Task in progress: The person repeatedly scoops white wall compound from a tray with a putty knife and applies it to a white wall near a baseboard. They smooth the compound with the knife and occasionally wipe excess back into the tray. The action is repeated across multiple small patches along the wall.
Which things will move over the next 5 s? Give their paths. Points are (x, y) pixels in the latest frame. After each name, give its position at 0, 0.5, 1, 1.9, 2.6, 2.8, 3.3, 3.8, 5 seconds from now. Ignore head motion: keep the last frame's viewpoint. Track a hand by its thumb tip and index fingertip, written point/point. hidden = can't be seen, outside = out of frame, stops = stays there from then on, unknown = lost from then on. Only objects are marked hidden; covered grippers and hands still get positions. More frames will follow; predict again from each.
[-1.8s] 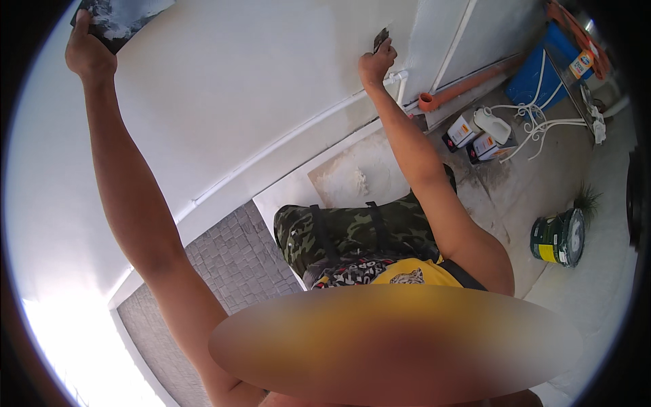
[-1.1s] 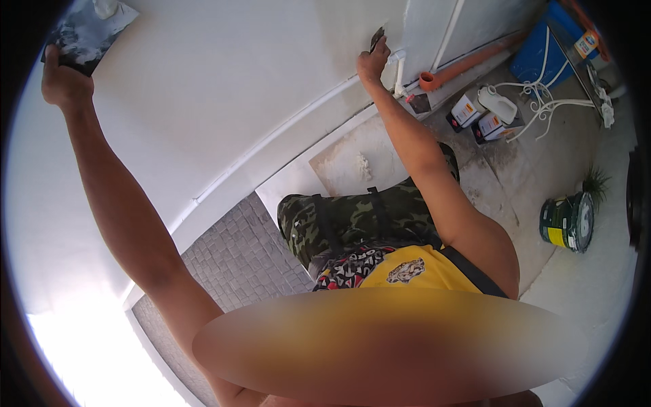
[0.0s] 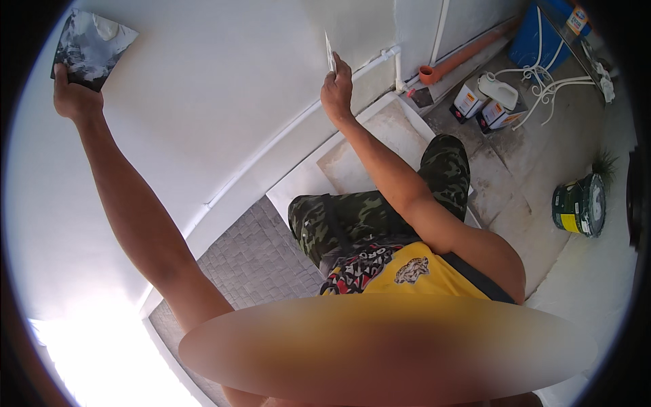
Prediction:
wide dark putty blade with a lump of compound: (91, 48) (92, 48) (87, 56) (81, 64) (86, 55) stops
thin metal putty blade smeared white: (331, 55) (376, 82) (377, 29) (343, 9) (363, 73) (363, 57) (358, 37) (381, 24) (337, 65)
right hand: (331, 75)/(335, 59) (376, 77)/(375, 75) (364, 30)/(377, 28) (331, 26)/(356, 7) (359, 70)/(362, 67) (355, 55)/(361, 53) (359, 58)/(361, 36) (377, 36)/(386, 21) (339, 83)/(343, 66)

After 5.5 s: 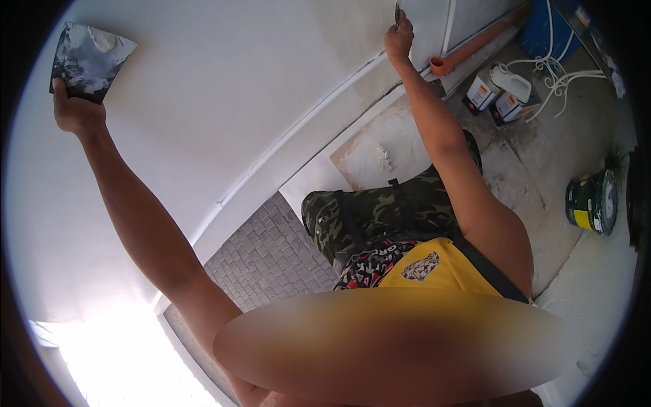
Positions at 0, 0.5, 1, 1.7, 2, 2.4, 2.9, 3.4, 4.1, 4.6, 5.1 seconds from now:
wide dark putty blade with a lump of compound: (90, 61) (86, 68) (84, 71) (82, 72) (82, 72) (82, 73) (83, 71) (88, 66) (91, 58) (78, 83) (130, 103)
thin metal putty blade smeared white: (398, 14) (385, 37) (345, 58) (379, 51) (386, 34) (358, 26) (373, 24) (347, 122) (363, 84) (389, 64) (388, 102)
left hand: (59, 81)/(70, 66) (57, 85)/(67, 69) (56, 87)/(64, 73) (55, 89)/(64, 73) (54, 89)/(64, 75) (54, 89)/(64, 72) (55, 89)/(65, 72) (59, 86)/(70, 70) (61, 79)/(72, 65) (55, 101)/(59, 85) (126, 104)/(140, 91)
right hand: (393, 25)/(401, 11) (381, 46)/(388, 33) (344, 71)/(351, 55) (375, 47)/(379, 47) (374, 34)/(384, 32) (352, 49)/(366, 25) (354, 35)/(375, 26) (349, 128)/(344, 124) (365, 83)/(366, 79) (392, 65)/(393, 64) (397, 103)/(395, 99)

